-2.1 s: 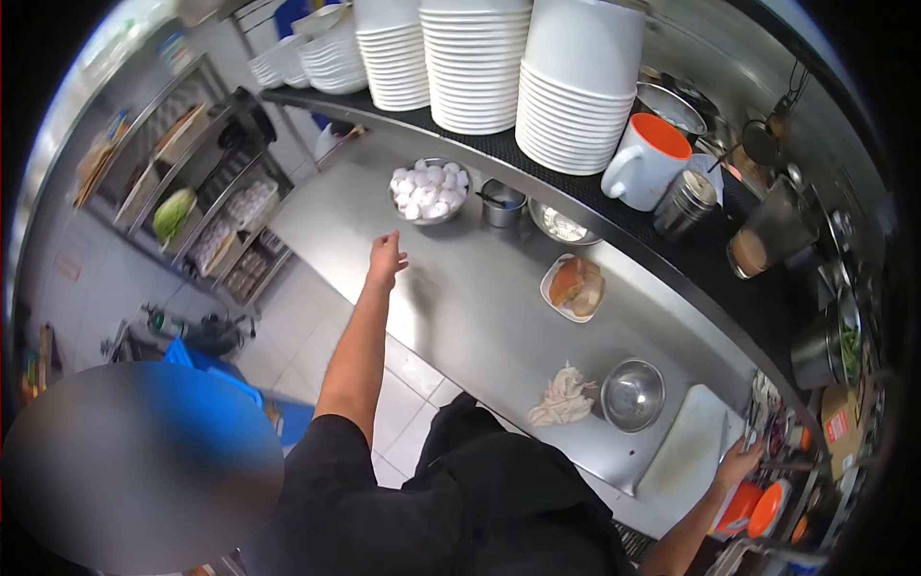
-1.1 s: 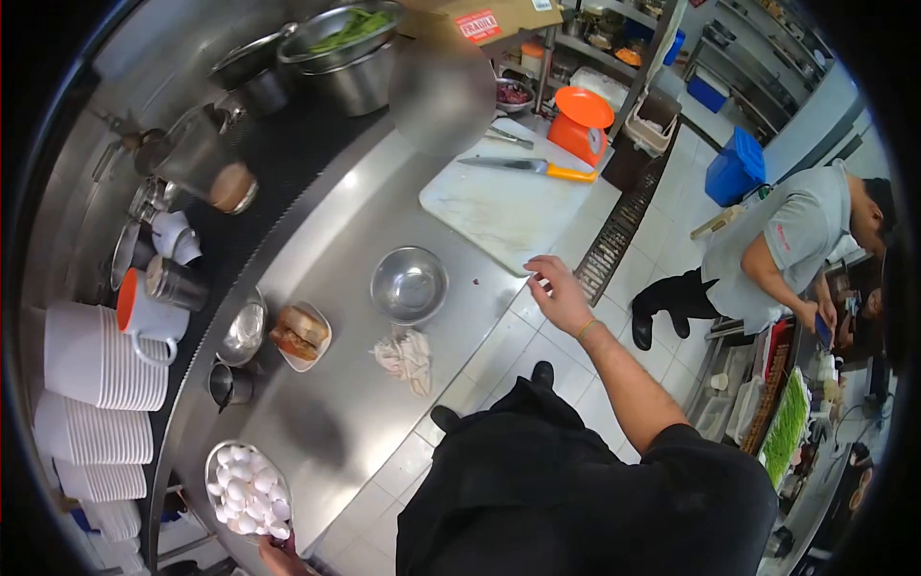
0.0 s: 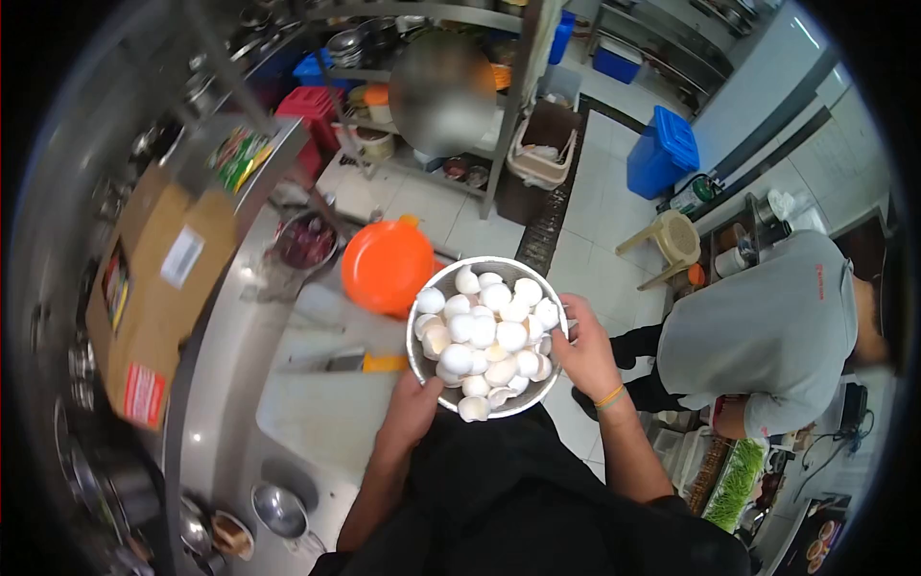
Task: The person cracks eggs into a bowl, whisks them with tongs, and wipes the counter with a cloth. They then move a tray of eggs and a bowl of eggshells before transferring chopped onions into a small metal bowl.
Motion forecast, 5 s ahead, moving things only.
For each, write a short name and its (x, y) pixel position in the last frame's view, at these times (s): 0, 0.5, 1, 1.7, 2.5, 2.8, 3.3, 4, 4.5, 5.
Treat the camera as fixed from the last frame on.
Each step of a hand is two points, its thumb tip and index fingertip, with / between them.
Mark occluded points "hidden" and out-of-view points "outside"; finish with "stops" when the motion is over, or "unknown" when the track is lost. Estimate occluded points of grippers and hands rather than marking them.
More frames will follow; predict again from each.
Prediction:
perforated steel strainer bowl: (486, 337) (579, 165) (606, 106) (638, 81) (632, 64) (607, 51) (573, 56) stops
large steel mixing bowl: (486, 341) (576, 172) (605, 112) (638, 85) (623, 83) (620, 79) (622, 90) stops
pile of white eggshells: (485, 338) (579, 162) (607, 104) (639, 79) (633, 62) (607, 50) (573, 55) hidden hidden hidden
left hand: (440, 377)/(446, 357) (547, 190)/(535, 177) (567, 103)/(570, 112) (615, 82)/(616, 93) (611, 80)/(610, 92) (608, 78)/(606, 90) (611, 93)/(609, 106) stops
right hand: (556, 331)/(560, 299) (619, 178)/(622, 168) (635, 125)/(637, 124) (657, 95)/(657, 96) (647, 75)/(644, 75) (623, 60)/(620, 60) (589, 65)/(587, 63) (587, 62)/(587, 58) (589, 63)/(590, 60) (596, 64)/(594, 61)

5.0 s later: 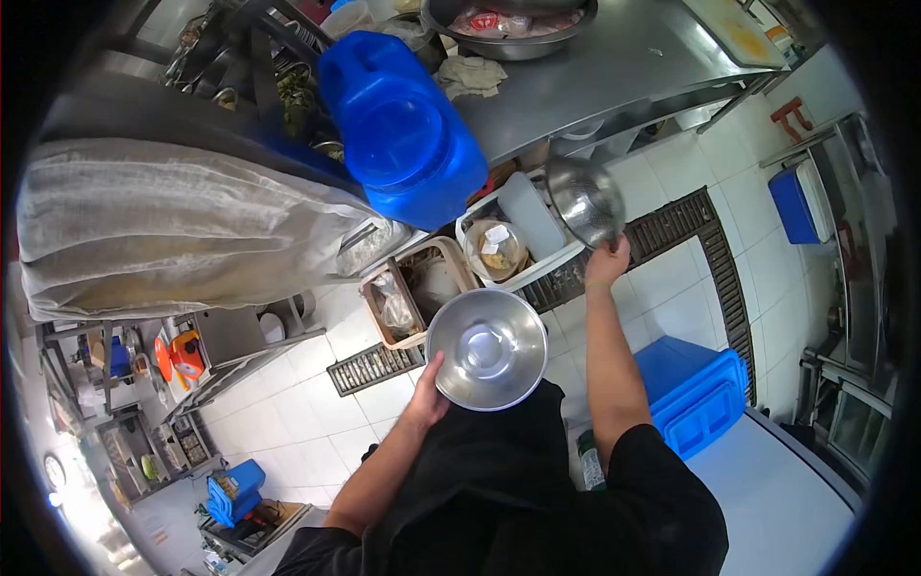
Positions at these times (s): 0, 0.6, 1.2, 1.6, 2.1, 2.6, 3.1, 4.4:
perforated steel strainer bowl: (584, 200) (498, 292) (310, 343) (226, 389) (190, 433) (171, 432) (137, 405) (132, 364)
large steel mixing bowl: (486, 348) (414, 347) (289, 361) (228, 390) (191, 434) (172, 433) (138, 405) (133, 364)
left hand: (437, 351)/(460, 348) (359, 356)/(392, 344) (262, 379)/(277, 363) (209, 424)/(219, 402) (195, 452)/(203, 447) (173, 450)/(178, 447) (140, 417)/(144, 413) (145, 417)/(146, 416)
right hand: (604, 236)/(611, 227) (523, 351)/(521, 334) (326, 352)/(331, 340) (235, 385)/(239, 381) (181, 429)/(185, 417) (161, 398)/(162, 390) (147, 386)/(145, 378) (147, 402)/(144, 395)

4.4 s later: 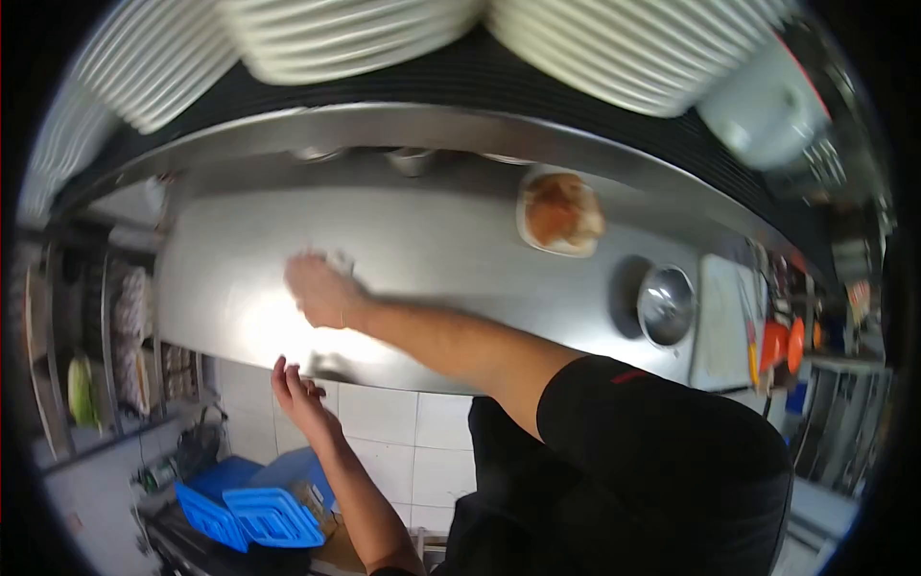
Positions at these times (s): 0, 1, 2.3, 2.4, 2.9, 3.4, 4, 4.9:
small empty steel bowl: (666, 304) (653, 304) (600, 354) (622, 348) (714, 329) (752, 330) (743, 308) (812, 385)
small steel bowl for onion scraps: (780, 271) (780, 271) (780, 271) (780, 271) (780, 271) (780, 271) (776, 265) (811, 403)
red onion scraps: (780, 271) (780, 271) (780, 271) (780, 271) (780, 271) (780, 271) (773, 264) (806, 400)
crumpled white cloth: (324, 274) hidden (523, 319) (523, 319) (523, 319) (523, 319) (523, 319) hidden
left hand: (289, 367)/(283, 356) (633, 317)/(620, 308) (570, 372)/(559, 348) (594, 358)/(583, 339) (702, 325)/(695, 311) (745, 337)/(737, 324) (733, 320)/(725, 301) (812, 386)/(808, 378)
right hand: (305, 305)/(296, 271) (681, 355)/(676, 337) (651, 354)/(643, 345) (669, 361)/(663, 354) (724, 392)/(722, 384) (785, 294)/(777, 289) (774, 274)/(766, 275) (804, 418)/(803, 414)

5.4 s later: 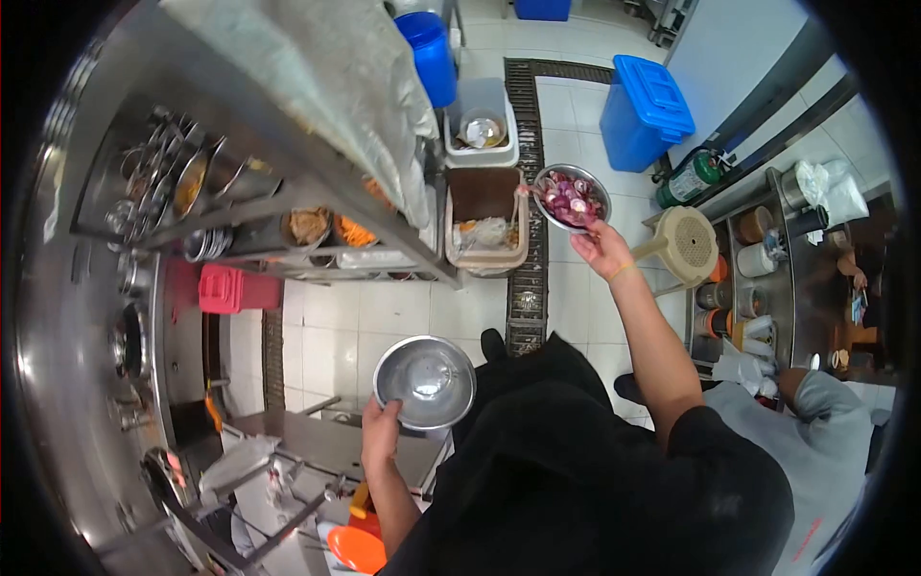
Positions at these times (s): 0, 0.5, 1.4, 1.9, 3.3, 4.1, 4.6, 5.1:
small empty steel bowl: (424, 383) (444, 299) (529, 273) (504, 186) outside (509, 17) (517, 77) (504, 54)
small steel bowl for onion scraps: (571, 197) (517, 127) (463, 129) (506, 99) outside (505, 4) (514, 74) (501, 50)
red onion scraps: (570, 199) (514, 137) (480, 180) (480, 180) (480, 180) (480, 180) (480, 180) hidden
left hand: (397, 401)/(397, 387) (426, 314)/(425, 307) (523, 289)/(512, 286) (500, 203)/(490, 203) outside (510, 21)/(515, 29) (525, 80)/(529, 86) (514, 64)/(513, 72)
right hand: (588, 223)/(580, 220) (533, 135)/(530, 137) (494, 134)/(492, 130) (525, 98)/(522, 104) outside outside/(525, 0) (477, 87)/(479, 92) (492, 39)/(486, 42)

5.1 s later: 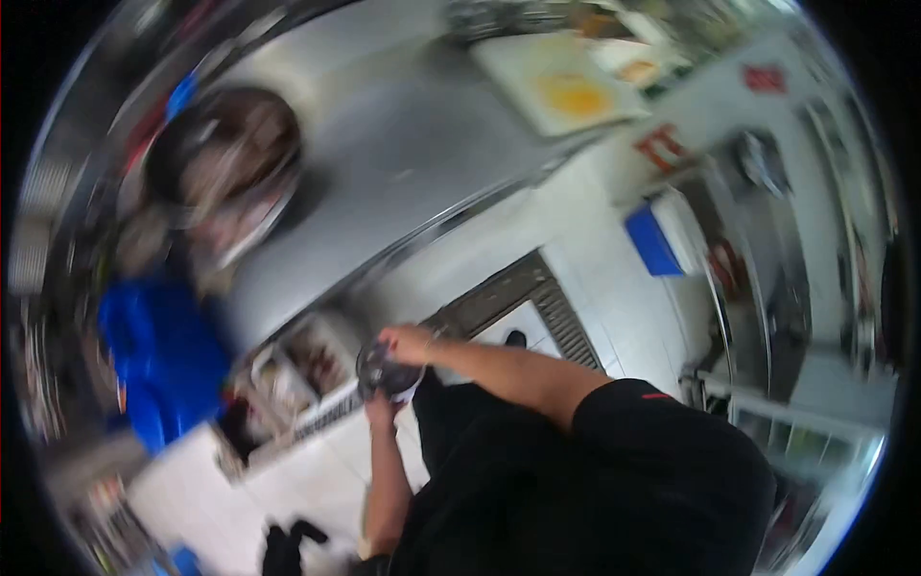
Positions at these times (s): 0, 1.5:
small empty steel bowl: (389, 370) (779, 330)
small steel bowl for onion scraps: (389, 366) (780, 330)
left hand: (388, 384)/(385, 380) (774, 295)/(769, 293)
right hand: (390, 351)/(385, 343) (781, 341)/(776, 342)

